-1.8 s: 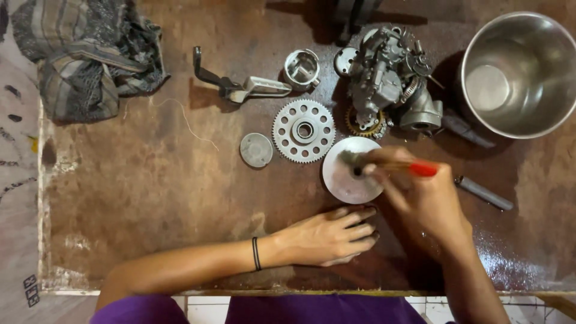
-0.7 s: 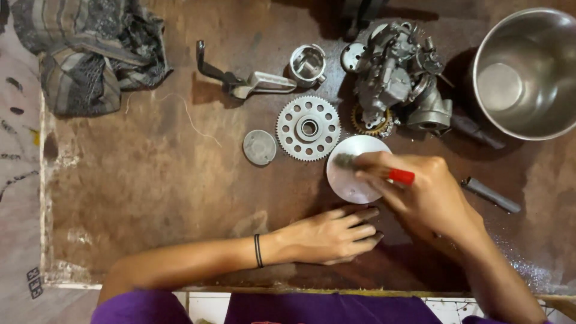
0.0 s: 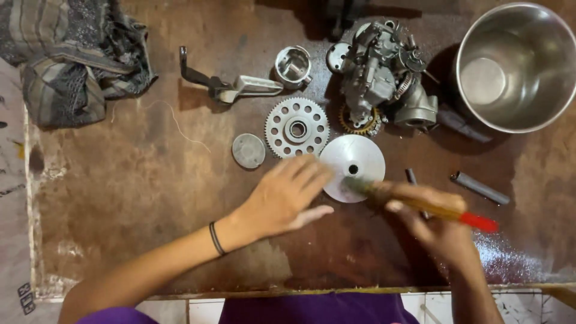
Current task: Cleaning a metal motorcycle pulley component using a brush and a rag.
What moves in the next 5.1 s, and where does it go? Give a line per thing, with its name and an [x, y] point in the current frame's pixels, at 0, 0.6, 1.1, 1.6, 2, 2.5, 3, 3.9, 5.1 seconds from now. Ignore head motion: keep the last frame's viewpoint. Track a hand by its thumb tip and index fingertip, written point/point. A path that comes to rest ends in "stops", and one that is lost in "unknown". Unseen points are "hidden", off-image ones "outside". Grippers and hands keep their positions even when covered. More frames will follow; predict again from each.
yellow paintbrush with red tip: [416, 203] [422, 196] [390, 221] [436, 191] [387, 232] [432, 196] [396, 209] [393, 165] [357, 156]
left hand: [330, 210]/[331, 168] [345, 208]/[348, 123] [342, 205]/[350, 126] [346, 210]/[338, 116] [339, 206]/[347, 124] [346, 212]/[346, 123] [340, 205]/[349, 122] [346, 212]/[345, 122] [343, 211]/[335, 117]
right hand: [390, 207]/[388, 191] [395, 197]/[395, 186] [368, 207]/[373, 198] [409, 183]/[418, 173] [371, 213]/[371, 203] [408, 185]/[415, 175] [372, 210]/[372, 194] [369, 169]/[367, 158] [358, 167]/[373, 161]

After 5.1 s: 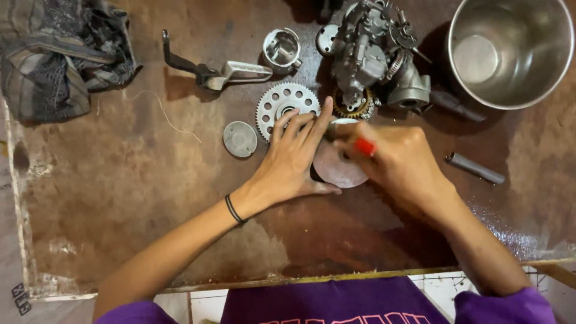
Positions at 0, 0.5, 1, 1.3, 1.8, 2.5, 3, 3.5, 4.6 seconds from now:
yellow paintbrush with red tip: [349, 140] [352, 188] [412, 165] [426, 171] [413, 196] [411, 156] [332, 174] [340, 178] [378, 118]
right hand: [350, 151]/[365, 144] [345, 197]/[337, 175] [384, 161]/[391, 156] [395, 162]/[401, 155] [384, 192]/[391, 185] [385, 145]/[394, 135] [347, 185]/[326, 164] [354, 175]/[346, 162] [362, 127]/[369, 121]

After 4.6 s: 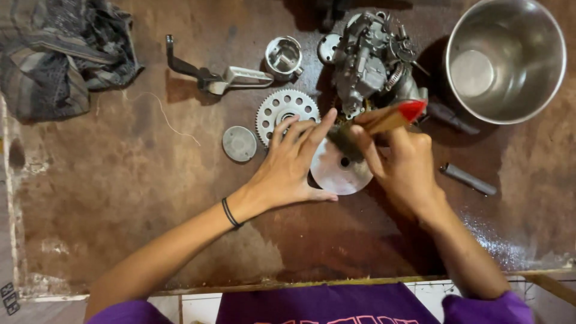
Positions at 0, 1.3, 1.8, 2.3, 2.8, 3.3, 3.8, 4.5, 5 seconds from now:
yellow paintbrush with red tip: [376, 125] [334, 166] [371, 135] [371, 191] [405, 187] [427, 178] [391, 205] [370, 134] [335, 173]
left hand: [333, 203]/[329, 113] [335, 200]/[332, 115] [335, 202]/[330, 111] [344, 201]/[337, 110] [336, 200]/[336, 110] [336, 200]/[334, 113] [336, 199]/[339, 116] [337, 204]/[327, 113] [337, 188]/[328, 118]
right hand: [360, 134]/[367, 128] [337, 176]/[332, 167] [360, 145]/[355, 132] [356, 199]/[353, 181] [385, 186]/[380, 183] [396, 176]/[405, 165] [368, 196]/[374, 188] [359, 143]/[356, 128] [341, 189]/[327, 172]

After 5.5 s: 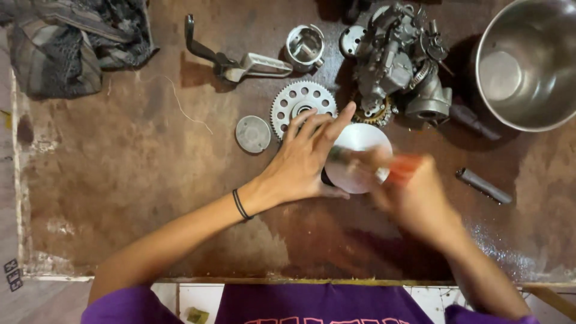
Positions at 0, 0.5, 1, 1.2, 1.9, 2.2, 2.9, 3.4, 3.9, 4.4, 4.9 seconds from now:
yellow paintbrush with red tip: [373, 164] [442, 172] [410, 205] [434, 184] [387, 219] [362, 223] [399, 188] [365, 224] [366, 230] [393, 178] [361, 178]
left hand: [346, 204]/[348, 109] [348, 203]/[351, 110] [343, 197]/[355, 109] [345, 200]/[350, 106] [345, 198]/[356, 110] [342, 186]/[353, 108] [343, 193]/[353, 109] [340, 184]/[353, 109] [332, 183]/[356, 108] [347, 197]/[352, 107] [346, 202]/[353, 107]
right hand: [357, 170]/[360, 163] [413, 163]/[421, 152] [387, 207]/[387, 197] [406, 183]/[411, 177] [371, 198]/[380, 188] [344, 210]/[351, 198] [378, 174]/[388, 165] [354, 214]/[361, 184] [342, 213]/[362, 201] [375, 167]/[379, 158] [359, 177]/[356, 161]

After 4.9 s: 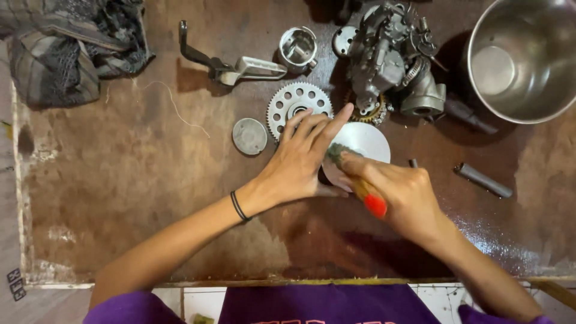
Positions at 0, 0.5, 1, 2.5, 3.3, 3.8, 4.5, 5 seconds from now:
yellow paintbrush with red tip: [356, 180] [352, 162] [373, 140] [376, 141] [383, 165] [458, 130] [437, 169] [454, 148]
right hand: [354, 179]/[350, 163] [367, 173]/[370, 166] [363, 155]/[356, 145] [373, 159]/[366, 147] [368, 181]/[365, 169] [422, 130]/[423, 122] [404, 173]/[406, 163] [427, 146]/[425, 141]

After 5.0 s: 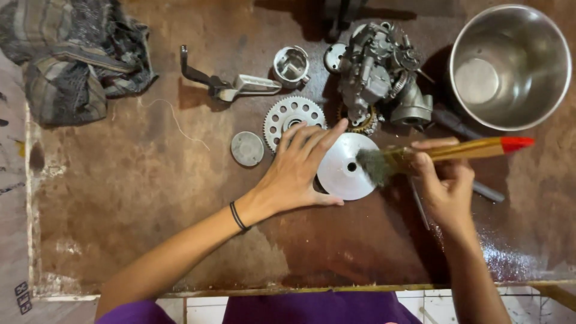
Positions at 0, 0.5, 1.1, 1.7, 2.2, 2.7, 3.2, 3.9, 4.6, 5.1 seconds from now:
yellow paintbrush with red tip: [441, 154] [403, 178] outside outside [552, 87] [545, 102] stops
grey striped rag: [77, 59] [77, 59] [77, 59] [77, 59] [77, 59] [77, 59] [170, 149] [387, 150] [403, 134] [404, 132]
silver pulley disc: [350, 167] [350, 167] [350, 167] [350, 167] [350, 167] [350, 167] [350, 167] [350, 167] [364, 144] [404, 82]
left hand: [341, 209]/[340, 122] [339, 205]/[341, 117] [338, 204]/[339, 116] [339, 205]/[341, 118] [338, 205]/[339, 118] [75, 43]/outside [130, 201]/[98, 180] [335, 188]/[325, 126] [326, 120]/[370, 102] [359, 39]/[441, 31]
right hand: [419, 154]/[418, 149] [382, 188]/[380, 177] outside outside [562, 72]/[570, 57] unknown

